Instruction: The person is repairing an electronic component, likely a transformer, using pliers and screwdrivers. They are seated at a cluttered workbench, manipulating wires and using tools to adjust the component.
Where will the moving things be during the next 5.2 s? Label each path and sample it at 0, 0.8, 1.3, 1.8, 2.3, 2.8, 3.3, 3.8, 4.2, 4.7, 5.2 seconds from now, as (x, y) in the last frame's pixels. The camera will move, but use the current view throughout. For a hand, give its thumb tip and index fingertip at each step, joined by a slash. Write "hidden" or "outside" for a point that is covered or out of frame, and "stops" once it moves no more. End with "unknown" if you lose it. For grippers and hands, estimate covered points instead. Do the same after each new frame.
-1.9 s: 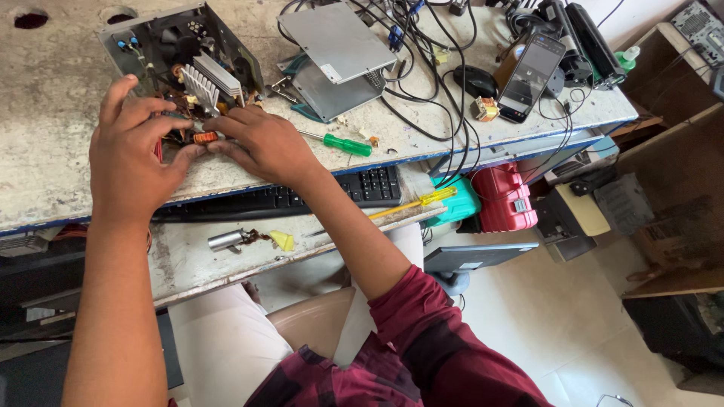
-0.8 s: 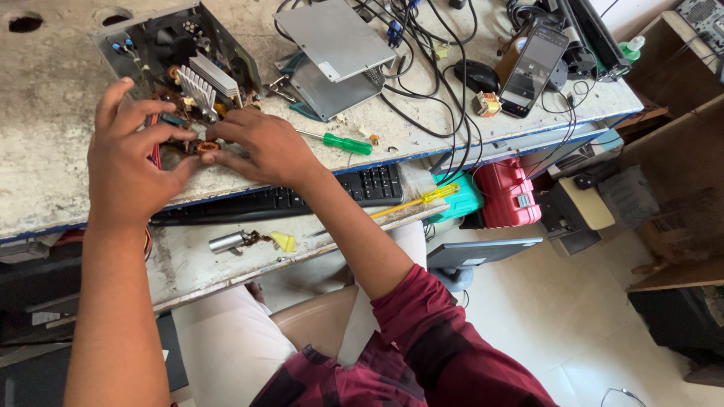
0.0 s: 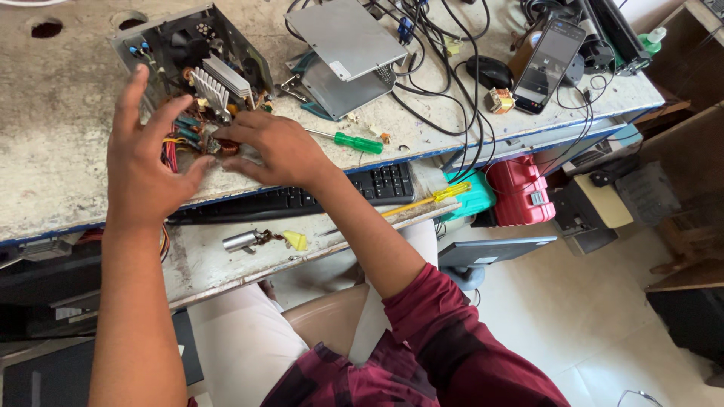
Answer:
copper-wound toroidal coil: (227, 146) (232, 145) (233, 146) (233, 152) (233, 150) (225, 150) (237, 149) (263, 128) (262, 124) (256, 126) (249, 131)
open power supply unit with coloured wires: (198, 70) (198, 70) (198, 70) (198, 70) (198, 70) (198, 70) (201, 72) (202, 76) (176, 59) stops
left hand: (211, 164)/(188, 109) (218, 168)/(197, 118) (217, 163)/(199, 116) (202, 162)/(200, 118) (192, 157)/(195, 116) (187, 156)/(192, 118) (188, 157)/(196, 127) (178, 158)/(187, 127) (170, 126)/(161, 86) (242, 131)/(236, 107) (243, 132)/(232, 100)
right hand: (228, 168)/(219, 134) (233, 144)/(243, 138) (233, 158)/(222, 134) (218, 177)/(223, 147) (228, 172)/(212, 137) (244, 153)/(229, 130) (227, 157)/(229, 139) (257, 146)/(260, 109) (260, 133)/(257, 108) (265, 136)/(258, 101) (259, 133)/(255, 146)

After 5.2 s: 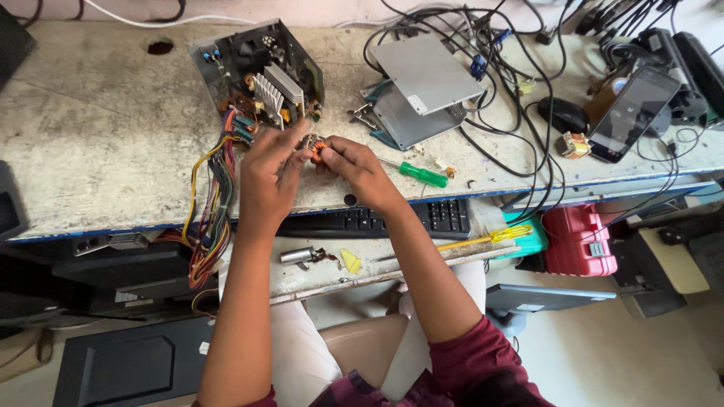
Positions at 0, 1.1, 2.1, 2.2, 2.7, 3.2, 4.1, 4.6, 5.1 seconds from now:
copper-wound toroidal coil: (317, 149) (321, 151) (297, 141) (295, 143) (296, 140) (302, 141) (301, 140) (310, 144) (287, 138)
teal-handled cutting pliers: (369, 115) (369, 115) (369, 115) (364, 117) (351, 119) (361, 109) (362, 125) (344, 139) (315, 141)
left hand: (312, 151)/(307, 120) (316, 149)/(324, 129) (295, 137)/(296, 133) (303, 144)/(298, 139) (297, 138)/(301, 124) (302, 142)/(304, 130) (299, 141)/(302, 132) (317, 153)/(309, 136) (292, 135)/(288, 133)
right hand: (324, 152)/(318, 163) (320, 159)/(316, 158) (348, 144)/(351, 121) (365, 135)/(380, 115) (356, 134)/(359, 115) (345, 131)/(366, 83) (343, 141)/(348, 129) (331, 156)/(338, 148) (356, 204)/(348, 97)

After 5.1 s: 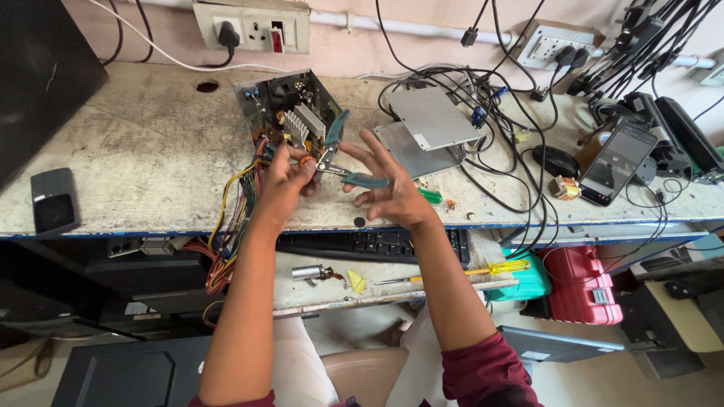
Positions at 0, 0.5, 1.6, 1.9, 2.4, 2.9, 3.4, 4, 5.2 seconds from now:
copper-wound toroidal coil: (309, 164) (325, 183) (341, 184) (344, 187) (344, 185) (336, 180) (332, 179) (332, 177) (326, 179)
teal-handled cutting pliers: (334, 165) (352, 175) (365, 159) (369, 163) (387, 178) (362, 163) stops
left hand: (313, 162)/(310, 161) (331, 186)/(326, 182) (337, 187)/(345, 177) (337, 194)/(345, 181) (339, 192)/(342, 182) (332, 178)/(330, 184) (331, 173)/(334, 176) (330, 176)/(332, 174) (324, 173)/(330, 174)
right hand: (365, 220)/(363, 132) (399, 202)/(369, 123) (412, 177)/(388, 136) (429, 174)/(386, 150) (449, 142)/(410, 153) (404, 177)/(391, 124) (380, 187)/(402, 123) (377, 184)/(395, 123) (416, 163)/(396, 118)

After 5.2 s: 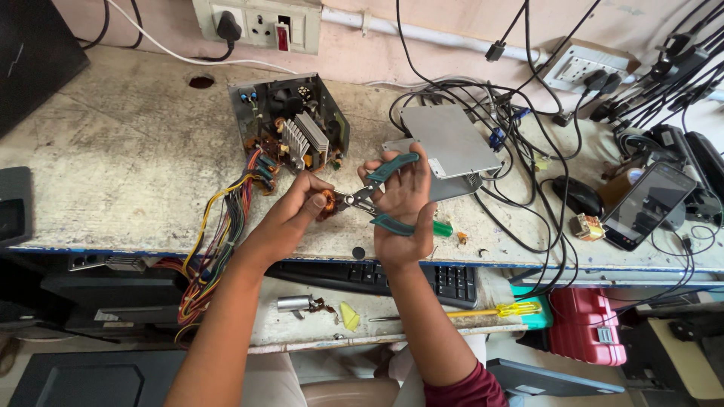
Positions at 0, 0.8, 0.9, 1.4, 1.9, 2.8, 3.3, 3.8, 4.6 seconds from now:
copper-wound toroidal coil: (327, 201) (322, 200) (326, 203) (324, 199) (325, 199) (325, 205) (319, 199) (311, 199) (301, 195)
teal-handled cutting pliers: (371, 198) (360, 204) (366, 205) (358, 203) (366, 199) (368, 193) (364, 182) (331, 178) (330, 191)
left hand: (325, 196)/(332, 195) (318, 190)/(326, 195) (321, 194)/(330, 198) (315, 188)/(327, 194) (321, 189)/(327, 193) (325, 199)/(327, 197) (316, 186)/(323, 185) (306, 180)/(328, 186) (281, 163)/(314, 182)
right hand: (437, 206)/(415, 142) (411, 222)/(402, 167) (429, 211)/(403, 174) (400, 230)/(399, 157) (429, 203)/(400, 158) (438, 163)/(399, 161) (432, 143)/(394, 146) (372, 154)/(338, 103) (385, 189)/(348, 129)

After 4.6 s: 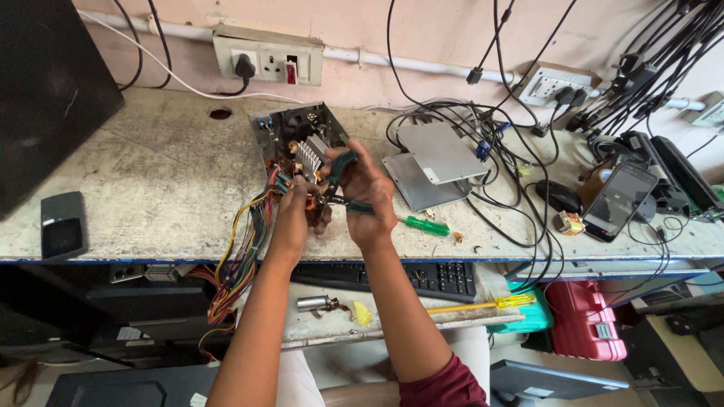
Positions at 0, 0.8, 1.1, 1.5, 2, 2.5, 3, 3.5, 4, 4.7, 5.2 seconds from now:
copper-wound toroidal coil: (312, 203) (305, 201) (309, 206) (307, 204) (310, 208) (312, 208) (326, 208) (334, 211) (334, 212) (332, 217) (339, 234)
teal-handled cutting pliers: (338, 190) (323, 190) (321, 195) (381, 206) (392, 189) (413, 185) stops
green-handled screwdriver: (413, 222) (413, 222) (413, 222) (413, 222) (413, 222) (414, 219) (438, 232) (430, 240) stops
left hand: (295, 177)/(323, 192) (297, 182)/(312, 191) (300, 181)/(314, 195) (292, 178)/(317, 193) (292, 177)/(318, 197) (295, 180)/(321, 196) (323, 197)/(336, 198) (329, 198)/(341, 197) (333, 200)/(344, 202) (334, 207)/(343, 209) (339, 212)/(359, 224)
right hand: (382, 184)/(349, 141) (351, 193)/(325, 142) (346, 182)/(318, 175) (347, 223)/(349, 158) (363, 223)/(378, 159) (399, 228)/(414, 192) (451, 245)/(456, 232) (444, 250)/(446, 237) (442, 244)/(447, 231) (466, 223)/(464, 223) (502, 222)/(466, 240)

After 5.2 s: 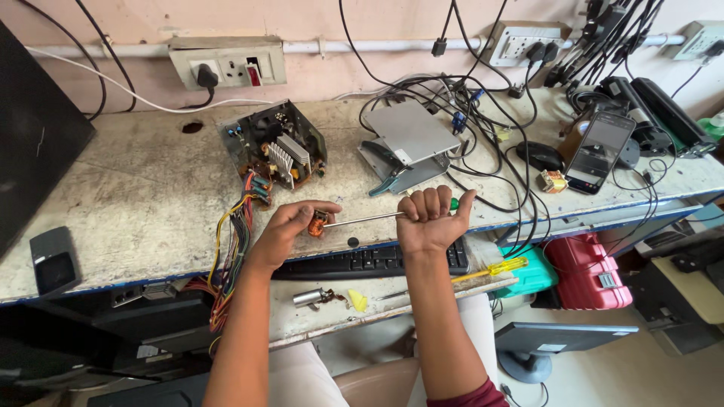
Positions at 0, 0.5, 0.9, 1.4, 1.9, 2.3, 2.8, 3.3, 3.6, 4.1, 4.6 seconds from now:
copper-wound toroidal coil: (317, 226) (318, 220) (289, 212) (318, 226) (334, 227) (334, 224) (343, 210) stops
green-handled screwdriver: (403, 214) (409, 204) (377, 213) (396, 211) (405, 191) (401, 205) (423, 211) (366, 266) (357, 272) (342, 282) (347, 285)
left hand: (312, 205)/(336, 213) (321, 200)/(333, 217) (275, 192)/(301, 208) (319, 200)/(332, 222) (333, 207)/(340, 222) (331, 204)/(342, 218) (336, 219)/(337, 200) (331, 218)/(337, 198) (333, 218)/(338, 199) stops
right hand: (479, 189)/(445, 213) (480, 175)/(449, 208) (437, 193)/(413, 220) (458, 168)/(438, 206) (457, 135)/(447, 177) (451, 168)/(443, 204) (493, 203)/(475, 224) (367, 342)/(386, 323) (351, 352)/(364, 332) (328, 365)/(346, 341) (354, 357)/(363, 339)

